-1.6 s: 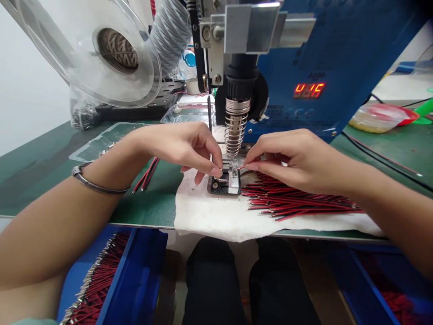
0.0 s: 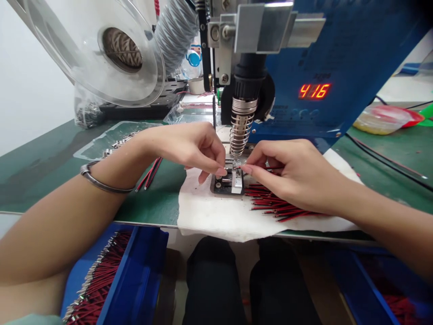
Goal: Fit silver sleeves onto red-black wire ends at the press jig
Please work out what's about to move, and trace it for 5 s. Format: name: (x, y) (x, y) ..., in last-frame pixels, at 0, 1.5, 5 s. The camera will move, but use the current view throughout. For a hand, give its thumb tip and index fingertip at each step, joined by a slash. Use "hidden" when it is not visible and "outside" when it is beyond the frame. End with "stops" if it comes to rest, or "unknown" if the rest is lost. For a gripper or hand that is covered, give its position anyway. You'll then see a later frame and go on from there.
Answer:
right hand: (244, 166)/(250, 176) (251, 168)/(238, 175) unknown

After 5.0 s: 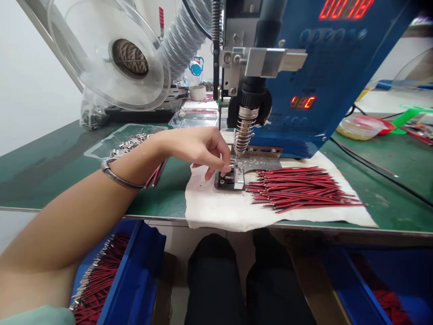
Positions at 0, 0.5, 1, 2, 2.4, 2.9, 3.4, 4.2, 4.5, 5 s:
red-black wire: hidden hidden (356, 192) (269, 158) (270, 161) (276, 164) (309, 145) (273, 128) (268, 135) (270, 135)

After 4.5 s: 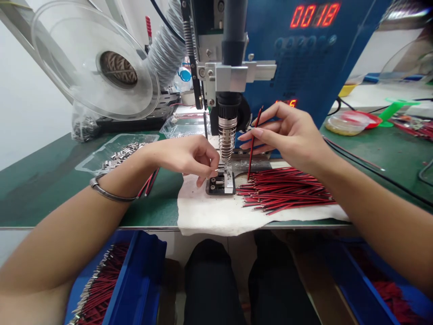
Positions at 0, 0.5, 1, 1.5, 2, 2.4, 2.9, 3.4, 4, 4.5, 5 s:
red-black wire: (253, 141) (255, 141) (252, 140) (251, 142) (271, 115) (264, 128) (269, 161) (265, 175) (267, 172) (257, 171) (252, 167)
right hand: (244, 132)/(262, 126) (245, 144)/(256, 135) (241, 164)/(253, 160) (242, 160)/(253, 158) (257, 134)/(258, 128) (250, 146)/(252, 144) (263, 169)/(260, 170) (269, 188)/(263, 191) (266, 182)/(265, 191) (254, 176)/(254, 189) (252, 173)/(246, 180)

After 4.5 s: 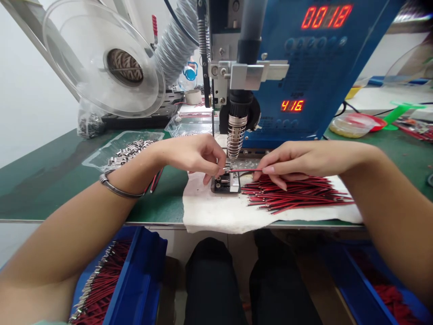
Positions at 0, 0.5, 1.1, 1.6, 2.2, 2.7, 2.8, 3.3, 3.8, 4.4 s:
left hand: (218, 177)/(211, 184) (216, 176)/(210, 183) (215, 177)/(212, 183) (215, 176)/(210, 184) (214, 177)/(211, 185) (214, 176)/(210, 184) (215, 176)/(210, 184) (216, 177)/(210, 185) (217, 175)/(211, 185) (227, 172)/(215, 185)
right hand: (260, 175)/(259, 188) (258, 171)/(251, 179) (257, 172)/(244, 175) (252, 170)/(249, 176) (245, 168)/(252, 174) (242, 171)/(251, 177) (244, 170)/(244, 176) stops

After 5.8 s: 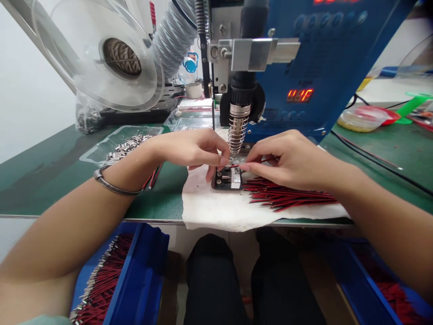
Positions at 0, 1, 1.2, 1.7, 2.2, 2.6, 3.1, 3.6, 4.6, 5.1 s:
right hand: (243, 167)/(248, 174) (244, 165)/(236, 170) (244, 164)/(237, 170) (241, 163)/(242, 169) stops

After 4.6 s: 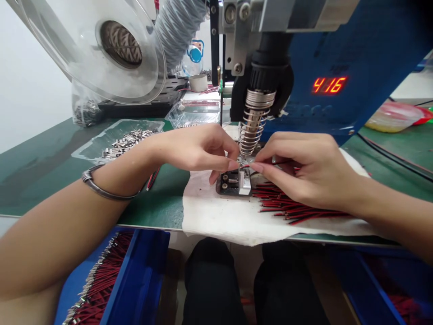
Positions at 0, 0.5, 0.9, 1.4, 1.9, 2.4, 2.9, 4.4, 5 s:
left hand: (235, 170)/(219, 179) (235, 168)/(219, 180) (233, 169)/(219, 180) (232, 169)/(220, 182) (225, 169)/(222, 180) (232, 170)/(218, 183) (231, 170)/(220, 182) (226, 170)/(220, 182) (227, 170)/(220, 183)
right hand: (255, 164)/(256, 173) (252, 165)/(253, 173) (250, 163)/(254, 174) (254, 163)/(255, 173) (253, 162)/(255, 173) (251, 163)/(254, 172) (247, 164)/(254, 175) stops

